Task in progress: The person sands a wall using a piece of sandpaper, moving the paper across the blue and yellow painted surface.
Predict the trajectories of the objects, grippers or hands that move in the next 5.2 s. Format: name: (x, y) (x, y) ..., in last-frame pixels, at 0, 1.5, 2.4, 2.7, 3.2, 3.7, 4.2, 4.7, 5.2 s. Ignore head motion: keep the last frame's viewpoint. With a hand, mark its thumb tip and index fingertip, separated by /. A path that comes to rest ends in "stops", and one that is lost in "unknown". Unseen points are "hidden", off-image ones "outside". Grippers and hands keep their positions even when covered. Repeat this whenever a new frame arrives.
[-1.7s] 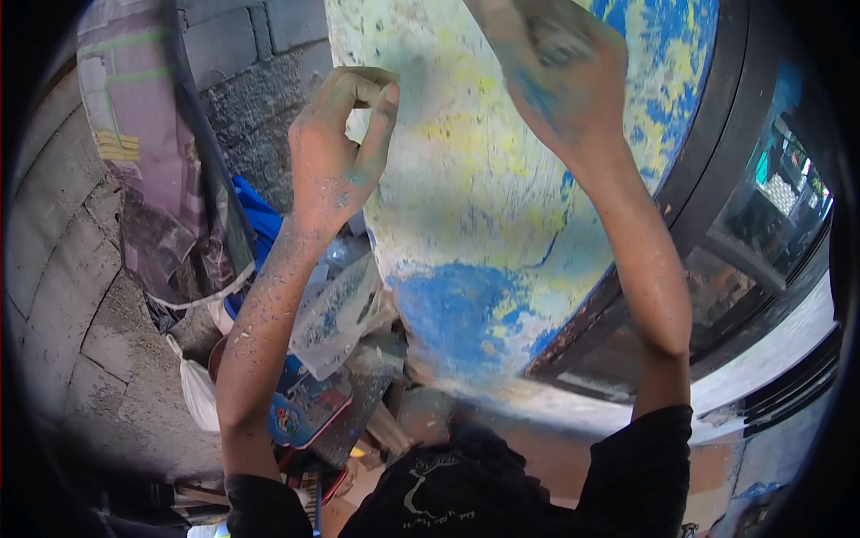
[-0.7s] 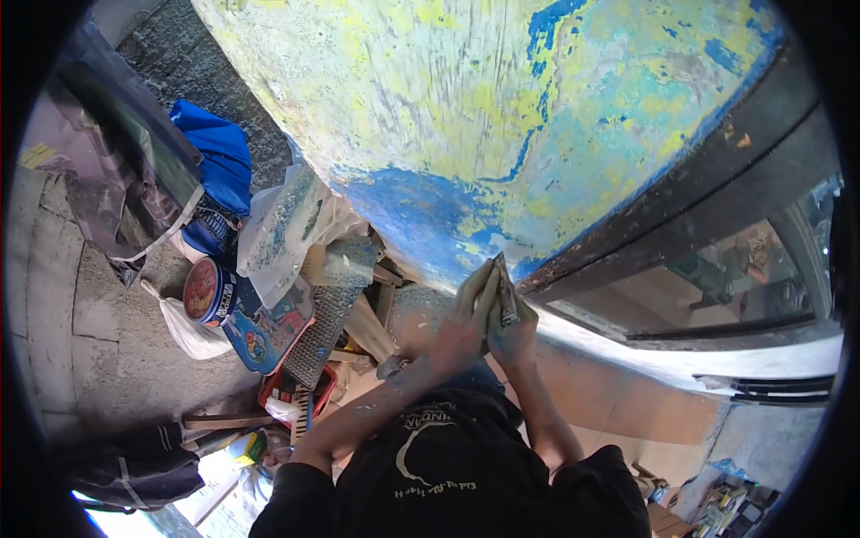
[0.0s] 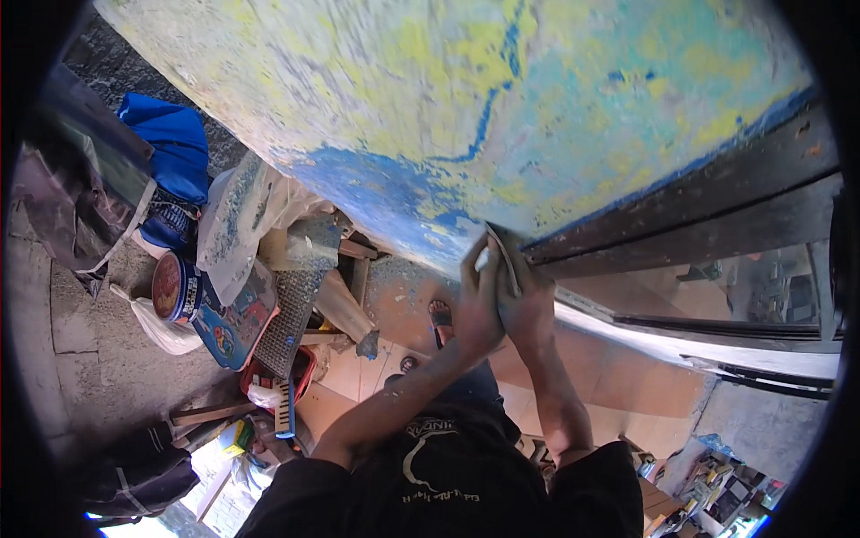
worn flat gray sanding sheet / scraper: (507, 260) (522, 270) (521, 268) (518, 271) (488, 246) (482, 240) (475, 241) (485, 249) (480, 251)
left hand: (512, 278)/(493, 234) (527, 289)/(510, 246) (524, 296)/(506, 244) (526, 296)/(502, 244) (508, 278)/(488, 234) (496, 277)/(467, 222) (492, 282)/(468, 226) (492, 289)/(476, 233) (485, 285)/(468, 227)
right hand: (498, 265)/(503, 230) (514, 277)/(520, 248) (510, 270)/(515, 246) (509, 274)/(511, 249) (489, 261)/(489, 235) (474, 251)/(472, 226) (474, 257)/(470, 229) (478, 261)/(476, 231) (465, 263)/(467, 230)

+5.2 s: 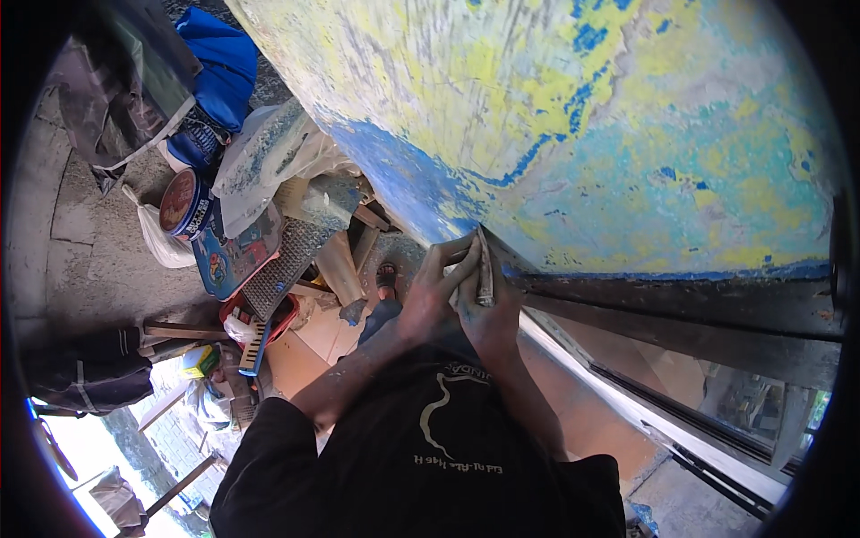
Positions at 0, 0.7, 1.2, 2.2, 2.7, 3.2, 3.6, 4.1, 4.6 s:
worn flat gray sanding sheet / scraper: (488, 265) (496, 277) (495, 274) (510, 279) (498, 264) (500, 274) (488, 260) (488, 252) (499, 259)
left hand: (481, 298)/(484, 240) (487, 307)/(490, 248) (489, 306)/(491, 251) (500, 311)/(501, 257) (504, 293)/(485, 245) (490, 299)/(489, 245) (488, 294)/(485, 239) (480, 282)/(481, 226) (485, 286)/(487, 236)
right hand: (470, 272)/(483, 241) (480, 278)/(495, 246) (482, 281)/(496, 252) (496, 289)/(506, 263) (490, 274)/(495, 245) (477, 278)/(491, 248) (477, 270)/(488, 241) (473, 262)/(483, 234) (479, 268)/(490, 236)

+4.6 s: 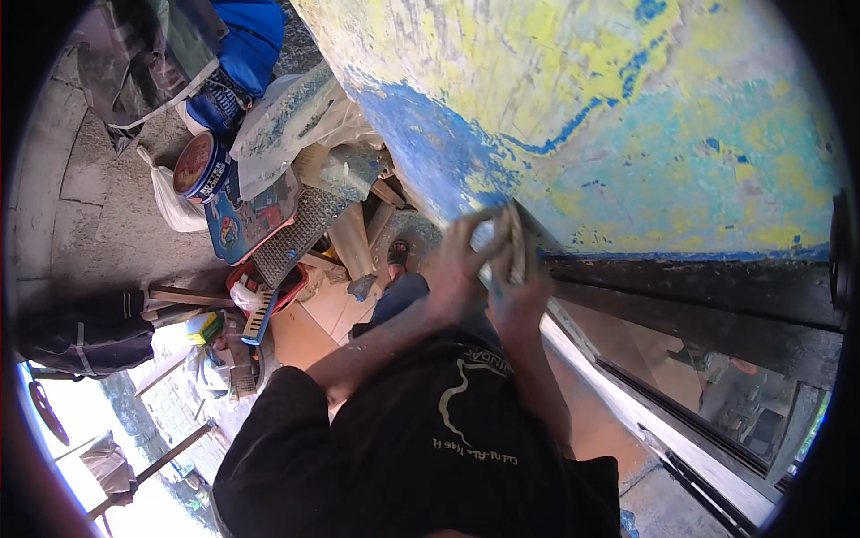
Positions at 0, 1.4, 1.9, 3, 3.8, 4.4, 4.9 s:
worn flat gray sanding sheet / scraper: (520, 241) (524, 251) (519, 243) (520, 258) (508, 254) (491, 231) (479, 224)
left hand: (502, 268)/(511, 217) (507, 274)/(515, 222) (511, 278)/(507, 219) (511, 290)/(509, 239) (499, 282)/(498, 236) (490, 267)/(486, 223) (477, 257)/(473, 214)
right hand: (499, 248)/(513, 217) (508, 252)/(523, 224) (505, 254)/(518, 229) (501, 253)/(509, 229) (488, 254)/(498, 239) (480, 240)/(489, 224) (466, 233)/(476, 216)

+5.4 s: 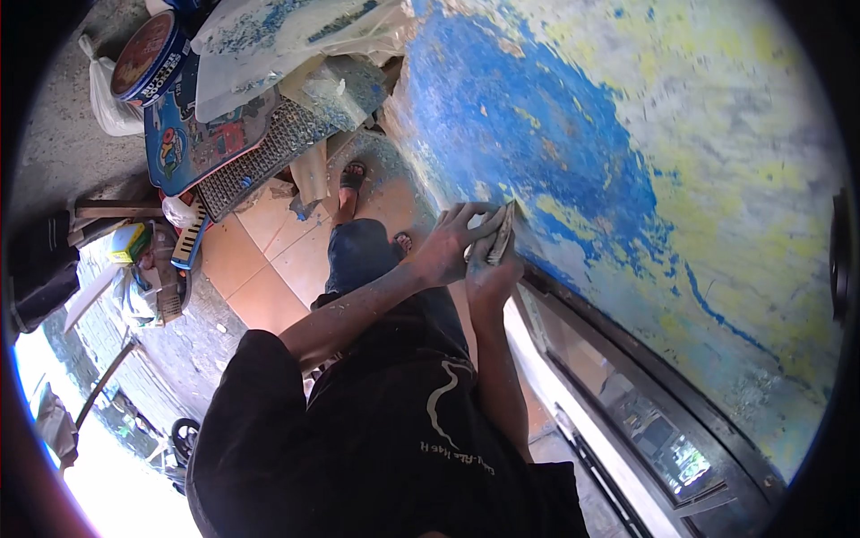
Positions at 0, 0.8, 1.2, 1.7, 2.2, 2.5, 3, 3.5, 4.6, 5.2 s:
worn flat gray sanding sheet / scraper: (504, 233) (515, 241) (520, 240) (517, 258) (503, 239) (473, 227) (474, 301) (476, 256) (528, 277) (521, 245)
left hand: (487, 254)/(507, 212) (499, 270)/(512, 228) (513, 283)/(523, 235) (513, 290)/(518, 249) (490, 272)/(495, 236) (473, 256)/(475, 225) (460, 320)/(469, 289) (456, 268)/(463, 246) (491, 271)/(530, 246) (485, 252)/(524, 234)
right hand: (491, 229)/(507, 212) (495, 243)/(511, 227) (505, 248)/(515, 239) (504, 264)/(516, 250) (486, 250)/(491, 251) (470, 234)/(474, 236) (477, 294)/(468, 288) (473, 254)/(477, 247) (508, 274)/(511, 259) (517, 250)/(511, 238)

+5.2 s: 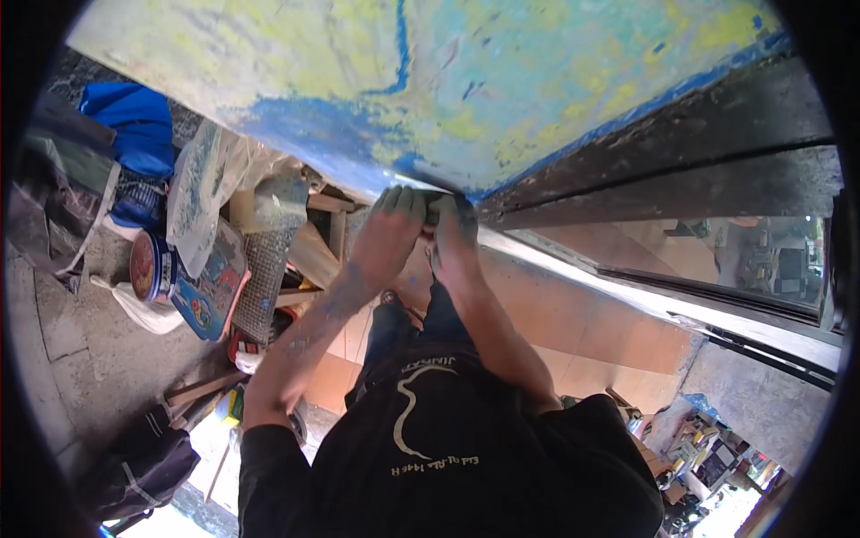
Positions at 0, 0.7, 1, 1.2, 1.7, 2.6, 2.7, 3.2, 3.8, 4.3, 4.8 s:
worn flat gray sanding sheet / scraper: (435, 206) (453, 215) (447, 214) (448, 215) (440, 219) (449, 223) (446, 224) (447, 224) (455, 212) (453, 217) (447, 218)
left hand: (406, 233)/(423, 196) (410, 243)/(426, 199) (410, 238)/(419, 196) (410, 243)/(425, 200) (414, 243)/(420, 205) (414, 249)/(428, 212) (415, 248)/(424, 212) (413, 245)/(418, 225) (416, 227)/(426, 191) (416, 237)/(426, 207) (410, 239)/(417, 213)
right hand: (439, 211)/(431, 207) (446, 222)/(442, 214) (437, 221)/(436, 208) (439, 223)/(437, 212) (437, 216)/(433, 211) (445, 226)/(440, 225) (441, 223)/(437, 222) (440, 221)/(434, 220) (438, 217)/(439, 208) (451, 216)/(445, 212) (441, 216)/(438, 210)

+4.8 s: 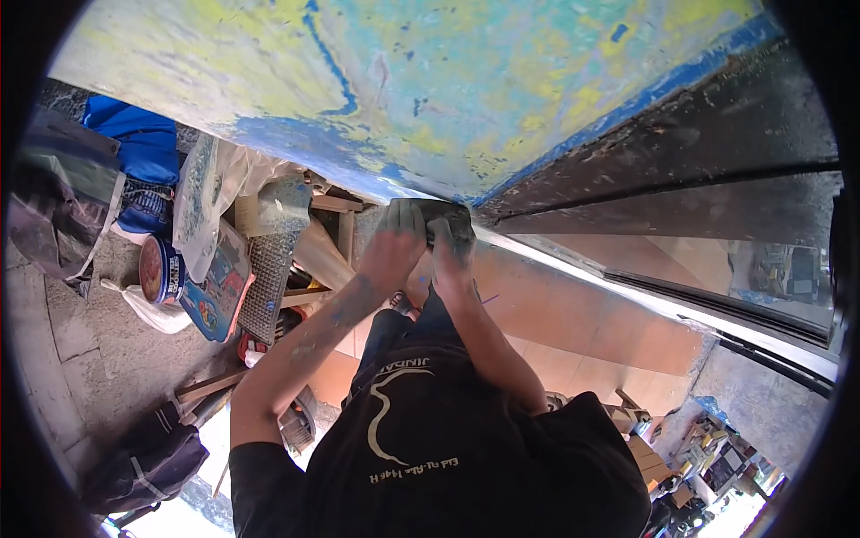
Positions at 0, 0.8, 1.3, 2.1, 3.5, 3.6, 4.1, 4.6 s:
worn flat gray sanding sheet / scraper: (441, 218) (434, 216) (437, 216) (436, 212) (501, 227) (496, 231) (496, 212) (493, 207)
left hand: (404, 240)/(410, 214) (415, 243)/(415, 226) (415, 239)/(417, 231) (419, 233)/(415, 221) (518, 255)/(496, 208) (522, 255)/(492, 206) (534, 260)/(506, 217) (542, 264)/(509, 212)
right hand: (435, 217)/(432, 210) (439, 220)/(436, 217) (438, 218)/(435, 217) (438, 219)/(438, 220) (497, 233)/(495, 210) (495, 232)/(489, 209) (495, 226)/(494, 204) (492, 233)/(496, 211)

